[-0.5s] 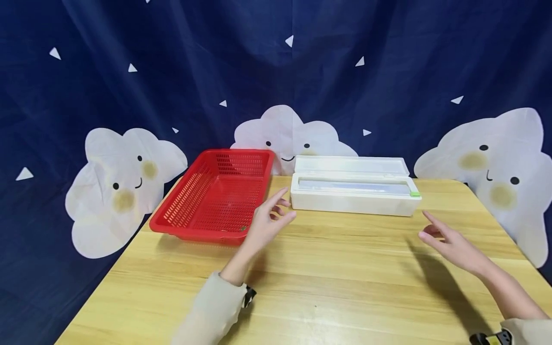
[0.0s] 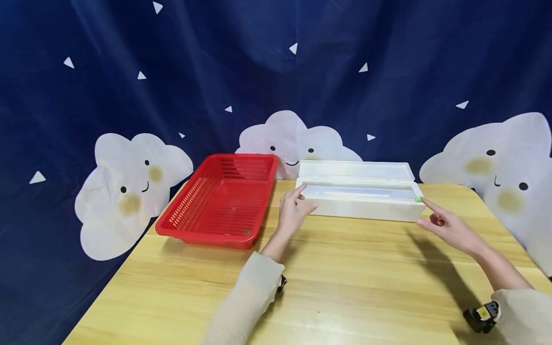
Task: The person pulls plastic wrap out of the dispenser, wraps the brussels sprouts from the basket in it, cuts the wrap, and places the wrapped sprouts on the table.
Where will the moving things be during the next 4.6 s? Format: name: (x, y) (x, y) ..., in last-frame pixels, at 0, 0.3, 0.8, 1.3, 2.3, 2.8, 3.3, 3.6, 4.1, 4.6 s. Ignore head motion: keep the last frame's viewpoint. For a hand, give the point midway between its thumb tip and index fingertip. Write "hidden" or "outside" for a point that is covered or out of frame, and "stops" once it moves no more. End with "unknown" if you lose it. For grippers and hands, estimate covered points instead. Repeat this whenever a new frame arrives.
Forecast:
clear plastic wrap sheet: (359, 193) (359, 193) (359, 193) (357, 191) (357, 188) (357, 187) (358, 185) (358, 184) (360, 178) (360, 177)
left hand: (309, 194) (309, 192) (307, 189) (311, 189) (311, 177) (310, 177) (311, 172) (309, 170) (309, 164) (309, 160)
right hand: (421, 209) (418, 205) (411, 199) (405, 196) (401, 193) (405, 191) (408, 182) (409, 178) (412, 171) (415, 166)

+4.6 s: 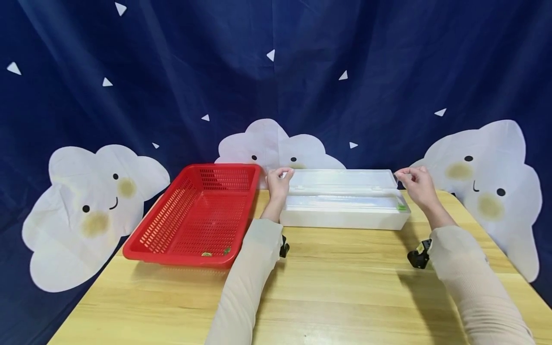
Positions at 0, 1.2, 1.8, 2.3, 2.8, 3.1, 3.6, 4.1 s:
clear plastic wrap sheet: (344, 187) (345, 182) (346, 179) (347, 176) (348, 174) (348, 172) (349, 169) (351, 165)
left hand: (292, 169) (291, 159) (290, 155) (289, 151) (288, 146) (288, 144) (288, 138) (289, 132)
right hand: (398, 174) (402, 164) (404, 159) (407, 154) (410, 148) (413, 144) (417, 138) (422, 133)

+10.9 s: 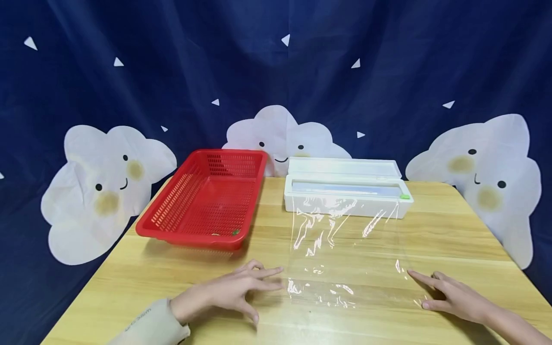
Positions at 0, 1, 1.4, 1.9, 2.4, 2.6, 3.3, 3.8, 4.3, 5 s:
left hand: (271, 306) (214, 213) (211, 212) (213, 215) (213, 222) (215, 225) (213, 238) stops

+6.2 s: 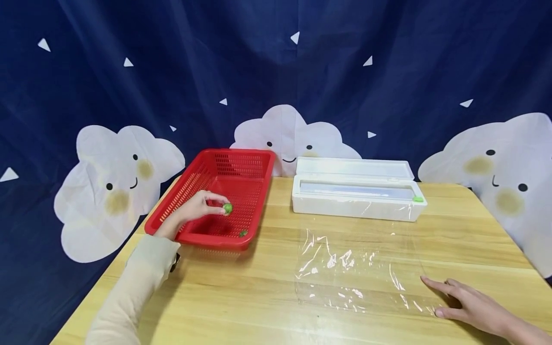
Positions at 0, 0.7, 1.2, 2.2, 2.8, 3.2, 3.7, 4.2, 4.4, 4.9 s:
green brussels sprout: (228, 208) (259, 208) (284, 216) (365, 270) (375, 283) (378, 288) (374, 289) stops
left hand: (226, 209) (255, 205) (280, 213) (358, 270) (367, 279) (369, 282) (348, 281) (300, 306) (295, 308) (294, 307)
right hand: (427, 294) (427, 294) (427, 294) (426, 294) (426, 293) (425, 294) (431, 296) (435, 293) stops

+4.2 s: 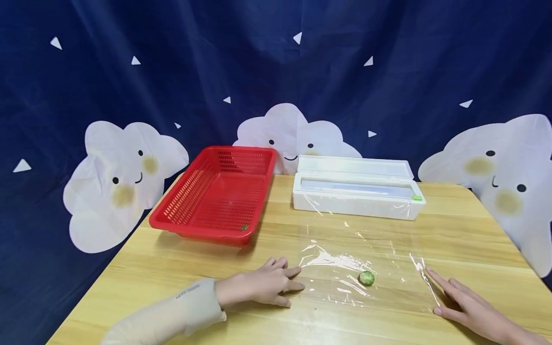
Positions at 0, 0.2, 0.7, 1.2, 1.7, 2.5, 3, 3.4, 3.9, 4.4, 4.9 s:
clear plastic wrap sheet: (361, 252) (361, 252) (362, 250) (362, 249) (361, 244) (359, 239) (358, 238) (358, 236) stops
left hand: (299, 299) (294, 301) (293, 300) (295, 292) (297, 281) (299, 260) (298, 253) (297, 256) (295, 257) (291, 253) (349, 262)
right hand: (431, 289) (433, 290) (434, 292) (431, 312) (430, 298) (426, 280) (420, 277) (418, 274) (424, 277) (429, 278) (388, 258)

